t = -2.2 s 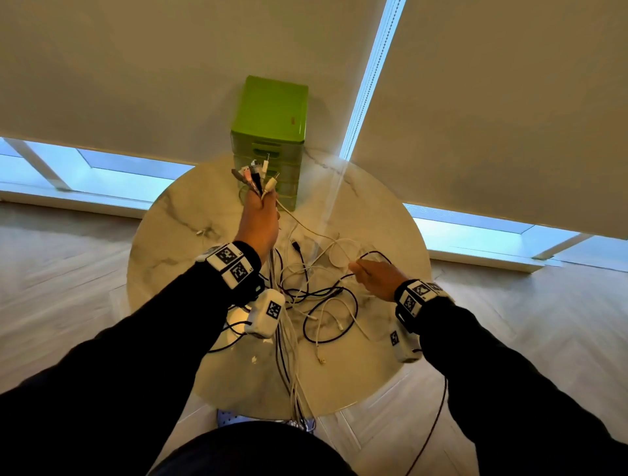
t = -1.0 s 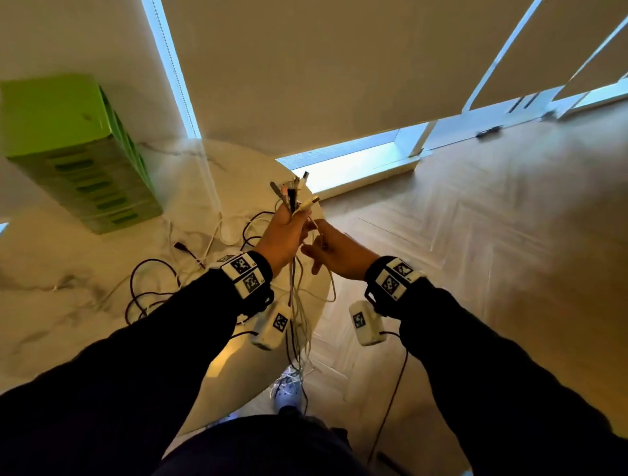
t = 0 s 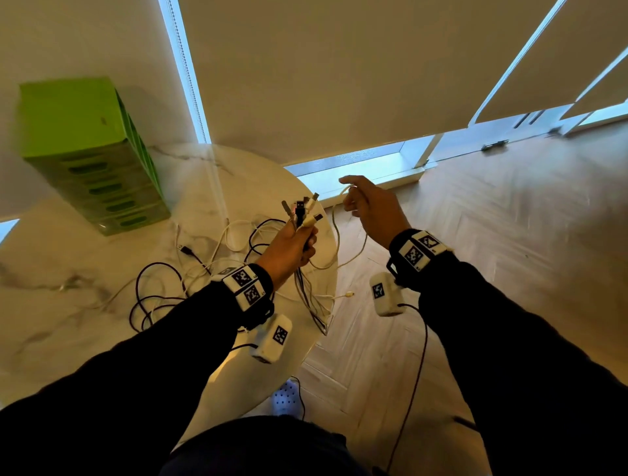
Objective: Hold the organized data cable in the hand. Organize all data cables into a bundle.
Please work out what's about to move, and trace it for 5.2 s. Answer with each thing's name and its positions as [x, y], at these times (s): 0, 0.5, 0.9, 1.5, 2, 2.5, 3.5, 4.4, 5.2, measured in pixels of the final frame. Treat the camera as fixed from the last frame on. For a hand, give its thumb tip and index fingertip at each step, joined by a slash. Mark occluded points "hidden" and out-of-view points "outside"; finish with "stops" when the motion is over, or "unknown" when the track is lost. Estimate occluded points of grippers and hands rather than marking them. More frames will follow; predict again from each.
bundle of data cables: [298, 267] [289, 267] [259, 245] [269, 268] [267, 278] [309, 270] [310, 254] [321, 255] [249, 249]
left hand: [311, 218]/[313, 232] [302, 213]/[300, 219] [258, 206]/[253, 196] [279, 233]/[280, 225] [275, 242]/[278, 233] [326, 227]/[312, 213] [313, 204]/[321, 213] [328, 205]/[325, 226] [218, 179]/[224, 188]
right hand: [355, 189]/[341, 183] [305, 234]/[311, 232] [322, 296]/[322, 296] [295, 233]/[294, 235] [312, 235]/[314, 234] [337, 305]/[330, 282] [319, 254]/[322, 259] [304, 288]/[317, 298] [286, 337]/[292, 322]

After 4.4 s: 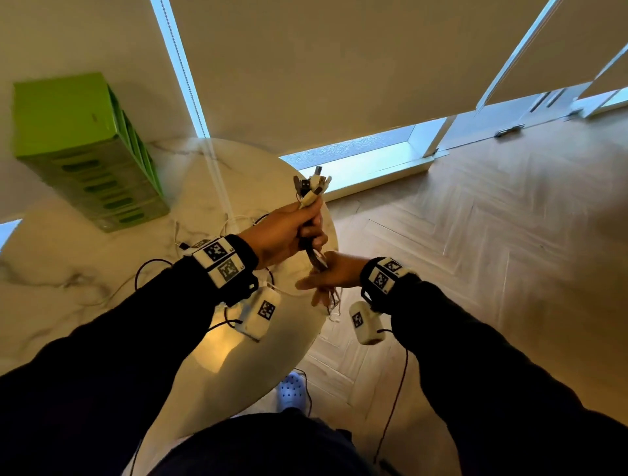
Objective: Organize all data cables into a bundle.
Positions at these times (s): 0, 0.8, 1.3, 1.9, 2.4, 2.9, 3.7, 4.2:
bundle of data cables: [314, 251] [241, 246] [206, 245] [162, 283] [158, 295] [166, 296] [177, 290] [93, 287]
black data cable: [152, 261] [152, 261] [152, 261] [152, 261] [207, 275] [175, 258] [154, 239] [127, 262]
long black data cable: [254, 233] [254, 233] [254, 233] [254, 233] [254, 233] [254, 233] [254, 233] [199, 283]
left hand: [319, 199]/[315, 221] [205, 175]/[211, 184] [150, 200]/[158, 221] [105, 235]/[117, 253] [118, 249]/[118, 269] [144, 252]/[130, 267] [116, 235]/[131, 242] outside/[16, 236]
right hand: [298, 285]/[313, 295] [282, 335]/[289, 319] [256, 264]/[264, 268] [186, 276]/[216, 279] [191, 266]/[205, 258] [156, 200]/[169, 203] [146, 256]/[156, 258] [202, 262]/[218, 269]

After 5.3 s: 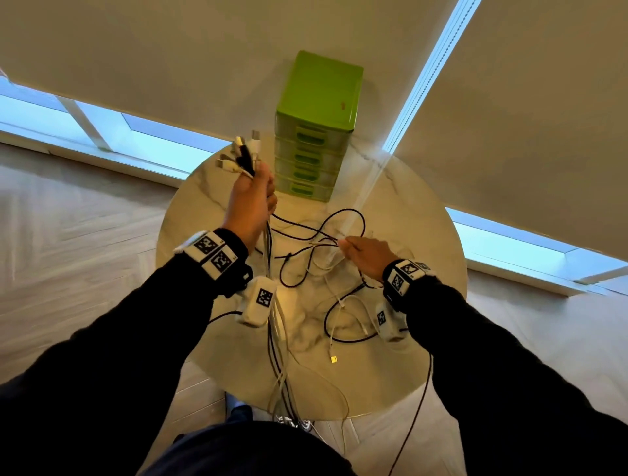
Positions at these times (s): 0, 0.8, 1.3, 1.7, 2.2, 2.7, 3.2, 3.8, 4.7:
bundle of data cables: [267, 245] [279, 265] [262, 271] [284, 284] [270, 278] [229, 253] [299, 259] [378, 299] [447, 354]
black data cable: [299, 226] [303, 238] [304, 220] [316, 213] [301, 240] [276, 240] [321, 277] [475, 273] [525, 391]
long black data cable: [348, 280] [335, 267] [346, 264] [334, 267] [332, 271] [335, 248] [401, 294] stops
left hand: [262, 164]/[267, 183] [273, 190]/[279, 204] [279, 197]/[283, 213] [310, 204]/[317, 225] [273, 193]/[282, 221] [226, 158]/[236, 180] [338, 200]/[338, 197] [437, 264]/[437, 279] [503, 309]/[496, 332]
right hand: [338, 241]/[346, 258] [315, 243]/[324, 265] [330, 219]/[337, 234] [312, 231]/[312, 242] [312, 249]/[324, 268] [323, 237]/[331, 248] [323, 262]/[323, 265] [457, 292]/[453, 294] [528, 394]/[523, 410]

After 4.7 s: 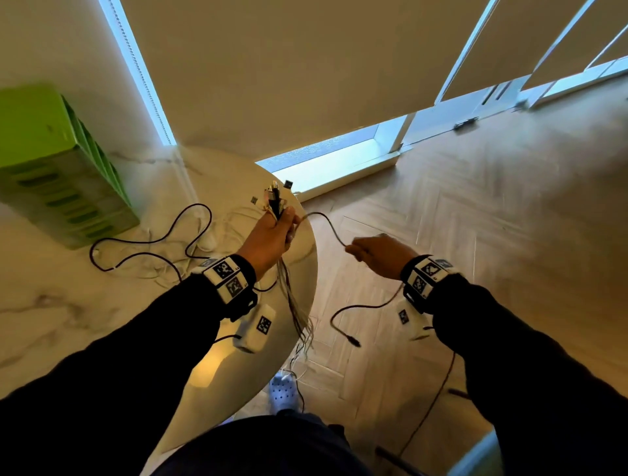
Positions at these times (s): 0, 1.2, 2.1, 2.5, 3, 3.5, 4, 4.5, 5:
bundle of data cables: [282, 265] [274, 251] [241, 212] [206, 239] [168, 271] [194, 268] [211, 268] [199, 279] [184, 289]
black data cable: [345, 246] [324, 270] hidden hidden hidden [271, 263] [271, 270] [272, 281] hidden
white data cable: [246, 225] [246, 225] [246, 225] [246, 225] [246, 225] [246, 225] [236, 238] [203, 244] [181, 249]
left hand: [288, 205]/[299, 224] [266, 192]/[279, 213] [203, 152]/[212, 169] [157, 182]/[168, 207] [116, 211]/[124, 230] [160, 212]/[164, 230] [183, 215]/[187, 227] [183, 228]/[181, 237] [165, 240]/[168, 247]
right hand: [350, 246]/[358, 259] [332, 275]/[333, 229] [283, 274]/[278, 254] [275, 273]/[280, 264] [221, 343]/[219, 316] [269, 222]/[267, 209] [239, 219]/[239, 219] [216, 253]/[215, 254] [172, 246]/[179, 252]

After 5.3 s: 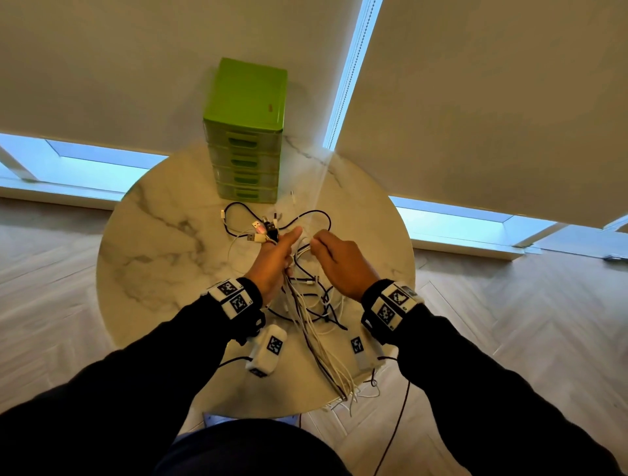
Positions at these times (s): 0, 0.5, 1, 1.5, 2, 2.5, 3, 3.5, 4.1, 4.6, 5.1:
bundle of data cables: [294, 294] [293, 291] [230, 242] [257, 271] [243, 261] [235, 273] [252, 269] [207, 255] [243, 278] [244, 286] [217, 272]
black data cable: hidden hidden [316, 342] [320, 334] [308, 329] [295, 325] [300, 331] [269, 313] [296, 334] [300, 341] [276, 332]
long black data cable: [302, 263] [302, 263] [302, 263] [302, 263] [302, 263] [296, 248] [299, 266] [295, 247] [307, 248] [290, 270] [294, 260]
white data cable: [306, 245] [306, 247] [284, 257] [265, 227] [273, 234] [270, 213] [275, 216] [239, 197] [284, 204] [272, 235] [253, 224]
left hand: [300, 229]/[296, 240] [280, 220]/[286, 253] [200, 152]/[211, 180] [260, 209]/[266, 224] [231, 190]/[239, 205] [248, 202]/[258, 218] [253, 197]/[261, 214] [200, 172]/[208, 194] [271, 204]/[273, 228] [277, 231]/[271, 242] [232, 208]/[230, 223]
right hand: [312, 242]/[314, 252] [291, 268]/[290, 272] [331, 263]/[341, 282] [276, 226]/[283, 250] [308, 250]/[320, 273] [299, 204]/[312, 225] [273, 232]/[274, 255] [310, 234]/[331, 253] [299, 202]/[312, 218] [274, 251]/[285, 255] [313, 266]/[328, 277]

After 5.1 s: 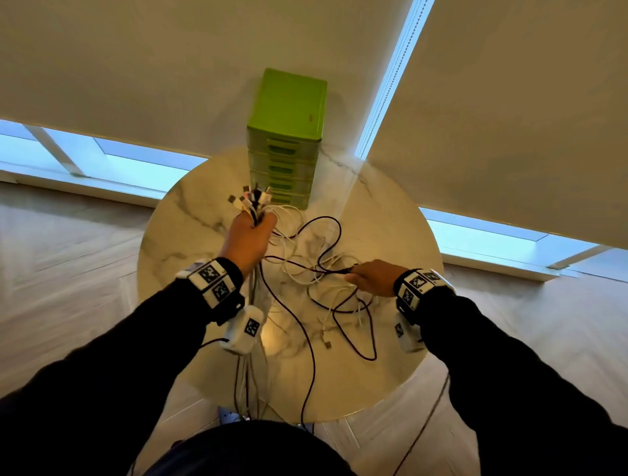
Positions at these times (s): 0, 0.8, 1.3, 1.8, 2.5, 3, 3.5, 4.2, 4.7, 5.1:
bundle of data cables: [254, 275] [330, 295] [403, 324] [437, 360] [441, 348] [430, 337] [449, 339] [403, 267] [318, 277] [303, 279]
black data cable: [307, 339] [362, 374] [430, 403] [457, 404] [459, 383] [445, 378] hidden hidden hidden [353, 335]
long black data cable: [322, 267] [297, 249] stops
white data cable: [291, 231] [379, 264] [456, 333] [489, 352] [484, 363] [522, 355] [466, 388] hidden hidden hidden
left hand: [272, 214]/[269, 228] [373, 242]/[375, 251] [454, 272]/[434, 285] [491, 316]/[469, 325] [477, 300]/[474, 308] [459, 296]/[467, 294] [488, 289]/[478, 310] [413, 203]/[412, 219] [315, 202]/[310, 222] [303, 214]/[298, 234]
right hand: [344, 275]/[358, 287] [364, 272]/[360, 276] [477, 380]/[467, 377] [464, 352]/[476, 335] [492, 338]/[473, 326] [517, 328]/[515, 351] [438, 357]/[442, 306] [400, 349]/[411, 356] [336, 326]/[338, 337] [363, 272]/[365, 277]

